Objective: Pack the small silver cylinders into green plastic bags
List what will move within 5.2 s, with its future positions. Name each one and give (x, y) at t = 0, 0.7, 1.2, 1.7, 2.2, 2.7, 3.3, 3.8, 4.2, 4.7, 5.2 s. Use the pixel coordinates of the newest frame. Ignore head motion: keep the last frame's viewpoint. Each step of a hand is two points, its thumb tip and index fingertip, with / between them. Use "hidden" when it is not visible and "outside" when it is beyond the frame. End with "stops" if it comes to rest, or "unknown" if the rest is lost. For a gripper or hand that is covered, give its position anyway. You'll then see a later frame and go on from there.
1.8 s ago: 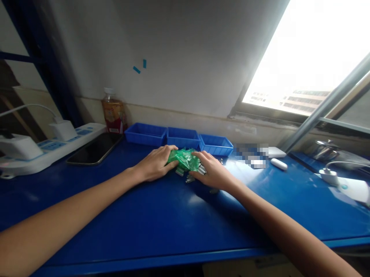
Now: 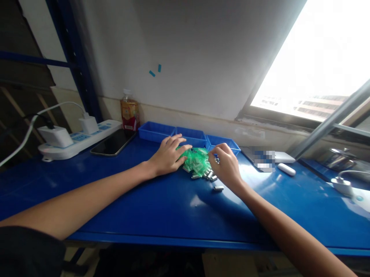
green plastic bag with silver cylinders: hidden (191, 144) (184, 148) (189, 153) (188, 152) (188, 153) (190, 152) (192, 156) (192, 148) (199, 159) (186, 161)
green plastic bag with silver cylinders: hidden (193, 196) (187, 193) (200, 186) (200, 186) (193, 180) (202, 176) (189, 199) (206, 171) hidden hidden
left hand: (188, 158)/(191, 149) (187, 151)/(188, 153) (179, 148)/(182, 149) (182, 151)/(187, 149) (182, 151)/(186, 149) (182, 152)/(186, 151) (183, 153)/(187, 150) (185, 157)/(189, 154) (183, 152)/(187, 147) (185, 161)/(200, 154) (185, 146)/(187, 158)
right hand: (211, 154)/(210, 157) (196, 171)/(195, 165) (187, 193)/(179, 179) (208, 158)/(205, 157) (197, 194)/(186, 181) (191, 189)/(186, 176) (215, 153)/(209, 152) (188, 207)/(181, 188) (210, 157)/(214, 156) (206, 160)/(205, 176) (199, 165)/(191, 158)

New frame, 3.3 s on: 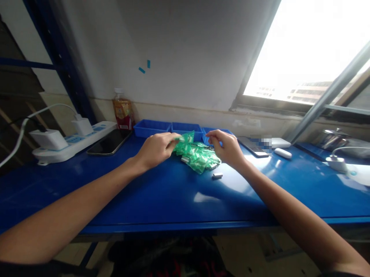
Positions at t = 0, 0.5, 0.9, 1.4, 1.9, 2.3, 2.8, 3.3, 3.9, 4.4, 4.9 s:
green plastic bag with silver cylinders: (186, 142) (187, 145) (187, 136) (193, 144) (182, 149) (190, 141) (194, 151) (190, 153) (184, 144) (192, 145) (188, 144)
green plastic bag with silver cylinders: (199, 163) (188, 186) (203, 158) hidden hidden hidden hidden hidden hidden hidden hidden
left hand: (178, 142)/(182, 139) (181, 146)/(185, 143) (178, 141)/(182, 136) (180, 148)/(194, 141) (179, 134)/(183, 147) (184, 147)/(185, 146) (185, 153)/(192, 146) (193, 153)/(187, 163) (183, 147)/(181, 134) (185, 158)/(192, 153) (185, 147)/(182, 142)
right hand: (210, 139)/(204, 140) (187, 192)/(179, 176) (206, 144)/(209, 144) (200, 144)/(201, 160) (195, 152)/(186, 146) (200, 143)/(193, 143) (201, 142)/(202, 151) (199, 149)/(198, 149) (189, 162)/(187, 153) (200, 146)/(200, 153) (197, 156)/(191, 149)

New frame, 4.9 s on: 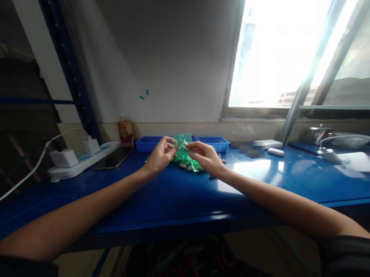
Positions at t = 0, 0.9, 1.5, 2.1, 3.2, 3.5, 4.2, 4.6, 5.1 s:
green plastic bag with silver cylinders: (182, 145) (187, 151) (180, 152) (154, 130) hidden hidden hidden hidden hidden
green plastic bag with silver cylinders: (152, 158) (152, 158) (152, 158) (152, 158) (152, 158) (158, 157) (176, 144) (185, 158) (197, 148)
left hand: (180, 148)/(177, 145) (182, 154)/(183, 153) (177, 143)/(182, 153) (149, 132)/(150, 129) (160, 147)/(161, 147) (156, 161)/(158, 154) (171, 153)/(172, 138) (188, 168)/(190, 157) (181, 143)/(183, 157)
right hand: (189, 152)/(185, 148) (189, 150)/(188, 152) (191, 154)/(182, 152) (186, 163)/(182, 159) (182, 175)/(180, 171) (182, 179)/(180, 173) (182, 161)/(182, 163) (187, 161)/(186, 166) (196, 150)/(187, 141)

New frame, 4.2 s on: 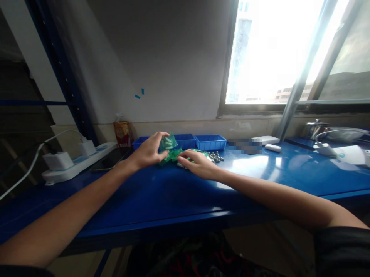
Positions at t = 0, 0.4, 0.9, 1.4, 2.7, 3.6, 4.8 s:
green plastic bag with silver cylinders: (168, 143) (178, 158) (186, 147) (186, 159) (187, 156) (192, 158) (191, 156)
left hand: (168, 152)/(168, 137) (185, 167)/(186, 156) (176, 142)/(179, 156) (179, 152)/(177, 161) (179, 151)/(177, 165) (187, 169)/(187, 169) (181, 156)/(185, 162)
right hand: (178, 161)/(178, 162) (183, 160)/(183, 165) (192, 149)/(183, 140) (189, 166)/(177, 151) (187, 164)/(179, 168) (188, 155)/(195, 165) (189, 154)/(182, 153)

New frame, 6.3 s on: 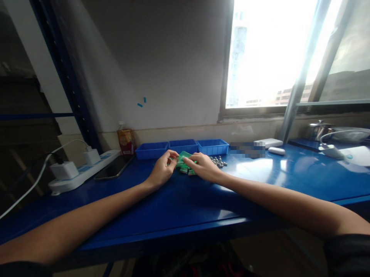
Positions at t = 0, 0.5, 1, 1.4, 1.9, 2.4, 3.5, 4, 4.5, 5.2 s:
green plastic bag with silver cylinders: (183, 158) (181, 158) (171, 148) (164, 147) hidden hidden hidden hidden hidden hidden
green plastic bag with silver cylinders: hidden hidden (163, 172) (163, 172) (163, 172) (167, 174) (186, 160) (182, 160) (184, 160) (186, 157)
left hand: (180, 159)/(179, 158) (176, 153)/(181, 163) (166, 147)/(165, 152) (162, 148)/(159, 146) (164, 151)/(161, 141) (171, 162)/(169, 157) (185, 164)/(187, 169) (182, 162)/(182, 158) (180, 155)/(184, 163) (182, 170)/(186, 168)
right hand: (184, 159)/(185, 166) (188, 160)/(186, 162) (187, 164)/(181, 154) (183, 178)/(180, 172) (184, 183)/(180, 177) (184, 183)/(180, 178) (188, 158)/(188, 164) (185, 159)/(184, 166) (192, 161)/(185, 162) (187, 157)/(189, 166)

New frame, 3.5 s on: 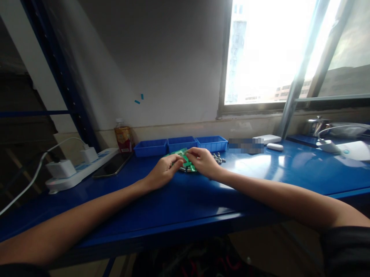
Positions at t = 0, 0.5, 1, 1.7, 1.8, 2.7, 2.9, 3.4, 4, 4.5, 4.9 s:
green plastic bag with silver cylinders: (183, 155) (179, 156) (181, 156) (183, 153) (182, 154) (179, 157) (181, 156) (183, 158) (177, 152) (178, 149) (184, 157)
left hand: (183, 160)/(185, 166) (180, 158)/(180, 155) (177, 151)/(182, 159) (180, 167)/(184, 165) (183, 168)/(184, 164) (181, 161)/(182, 163) (175, 150)/(179, 161) (179, 169)/(183, 167) (175, 153)/(176, 157) (175, 151)/(174, 152) (176, 162)/(183, 160)
right hand: (186, 155)/(186, 160) (182, 155)/(182, 163) (190, 157)/(183, 159) (185, 153)/(187, 162) (186, 156)/(184, 162) (186, 158)/(180, 159) (190, 159)/(176, 156) (185, 150)/(185, 163) (183, 163)/(180, 157) (181, 157)/(194, 161) (186, 149)/(187, 154)

